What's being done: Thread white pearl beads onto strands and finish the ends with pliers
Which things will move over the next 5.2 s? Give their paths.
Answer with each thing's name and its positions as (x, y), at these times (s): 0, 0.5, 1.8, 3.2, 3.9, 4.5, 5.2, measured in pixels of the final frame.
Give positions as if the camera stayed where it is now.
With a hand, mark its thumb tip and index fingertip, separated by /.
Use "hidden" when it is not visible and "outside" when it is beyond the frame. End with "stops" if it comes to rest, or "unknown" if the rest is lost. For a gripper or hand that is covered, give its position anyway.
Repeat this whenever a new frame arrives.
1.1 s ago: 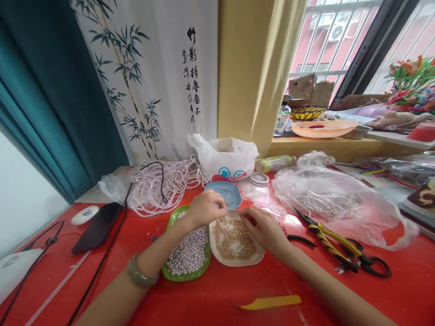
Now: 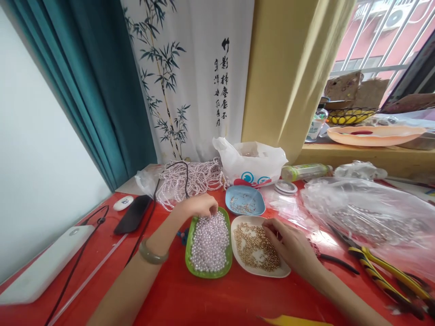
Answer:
green tray of white pearl beads: (209, 243) (209, 243) hidden (211, 221) stops
small blue clip: (182, 236) (182, 236) (182, 236) (187, 219) (175, 218) stops
left hand: (209, 219)/(214, 217) (219, 212)/(220, 205) unknown
right hand: (266, 227)/(265, 230) (263, 231)/(262, 234) (259, 235)/(257, 236) (260, 234)/(259, 236) (261, 233)/(260, 234) (263, 231)/(261, 234) (263, 231)/(265, 240)

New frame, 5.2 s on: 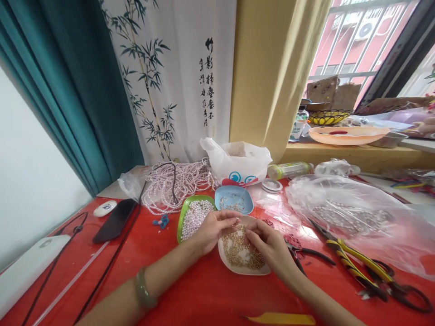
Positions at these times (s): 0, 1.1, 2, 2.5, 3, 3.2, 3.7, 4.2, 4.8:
thin wire strand with beads: (241, 225) (241, 227) (240, 231) (238, 231) (250, 218) (247, 218) (246, 224) (242, 227) (238, 230)
left hand: (241, 221)/(241, 217) (242, 224)/(243, 221) (244, 228)/(241, 225) (244, 224)/(243, 222) (217, 202)/(218, 200) (229, 221)/(230, 221) (231, 243)/(238, 245) (232, 238)/(235, 241) (231, 226)/(232, 227)
right hand: (247, 230)/(249, 238) (247, 235)/(249, 242) (243, 230)/(242, 234) (242, 230)/(242, 235) (256, 217)/(255, 222) (253, 221)/(252, 223) (251, 226)/(249, 224) (249, 230)/(247, 230) (246, 237)/(243, 240)

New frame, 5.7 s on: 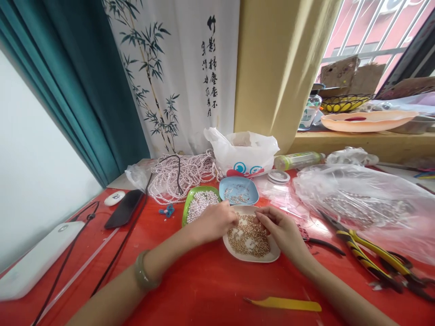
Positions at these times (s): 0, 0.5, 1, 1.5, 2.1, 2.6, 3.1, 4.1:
thin wire strand with beads: (251, 213) (250, 213) (246, 222) stops
left hand: (233, 224)/(235, 229) (236, 225)/(232, 228) (246, 215)/(242, 213) stops
right hand: (257, 214)/(255, 217) (256, 215)/(254, 219) (252, 225)/(251, 233) (252, 227)/(254, 236) stops

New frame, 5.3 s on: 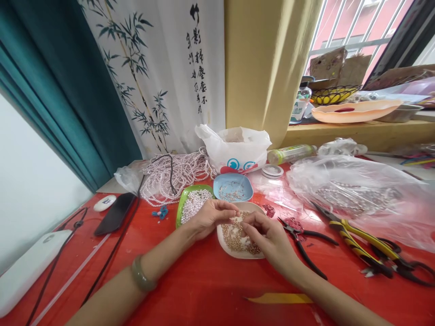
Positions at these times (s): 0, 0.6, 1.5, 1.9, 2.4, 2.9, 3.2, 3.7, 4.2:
thin wire strand with beads: (239, 218) (238, 215) (244, 211) (244, 210) (243, 212) (244, 213) (243, 212) (248, 209) (249, 208)
left hand: (238, 214)/(238, 213) (236, 215)/(236, 206) (190, 197)/(196, 199) (188, 202)/(193, 205) (189, 200)/(193, 202) unknown
right hand: (244, 223)/(245, 233) (244, 218)/(243, 225) (247, 210)/(248, 218) (247, 211)/(247, 218) (247, 212)/(247, 218) (247, 213)/(247, 217) (248, 213)/(247, 218) (252, 209)/(251, 214) (253, 208)/(251, 213)

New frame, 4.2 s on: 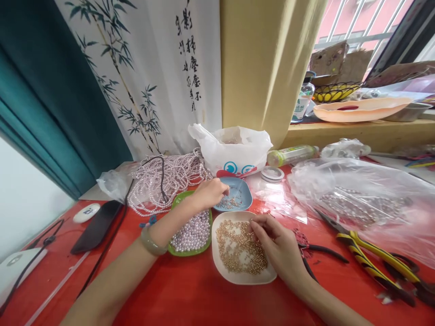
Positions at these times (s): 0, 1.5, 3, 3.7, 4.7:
small clear plastic scrap: (254, 185) (260, 180) (257, 170) (225, 127) hidden
left hand: (221, 194)/(227, 196) (259, 178)/(260, 178) (250, 158)/(250, 157) (219, 129)/(222, 124) (221, 130)/(225, 117)

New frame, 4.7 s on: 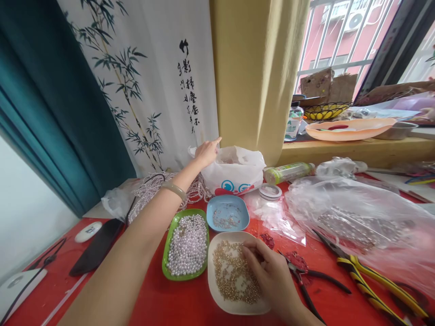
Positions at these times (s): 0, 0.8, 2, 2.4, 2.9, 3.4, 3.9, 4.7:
thin wire strand with beads: (240, 244) (240, 244) (246, 240) (247, 238) (245, 239) (246, 240) (243, 246) (239, 251)
left hand: (217, 151)/(221, 139) (238, 147)/(227, 121) (218, 216)/(224, 215) (215, 212)/(222, 212) (221, 204)/(224, 205) (225, 203)/(225, 204) (230, 240)/(225, 235) (231, 217)/(226, 213)
right hand: (245, 247)/(243, 254) (245, 247)/(243, 253) (250, 243)/(249, 244) (250, 241)/(249, 243) (250, 241)/(248, 245) (250, 241)/(247, 246) (248, 249)/(246, 254) (244, 254)/(242, 259)

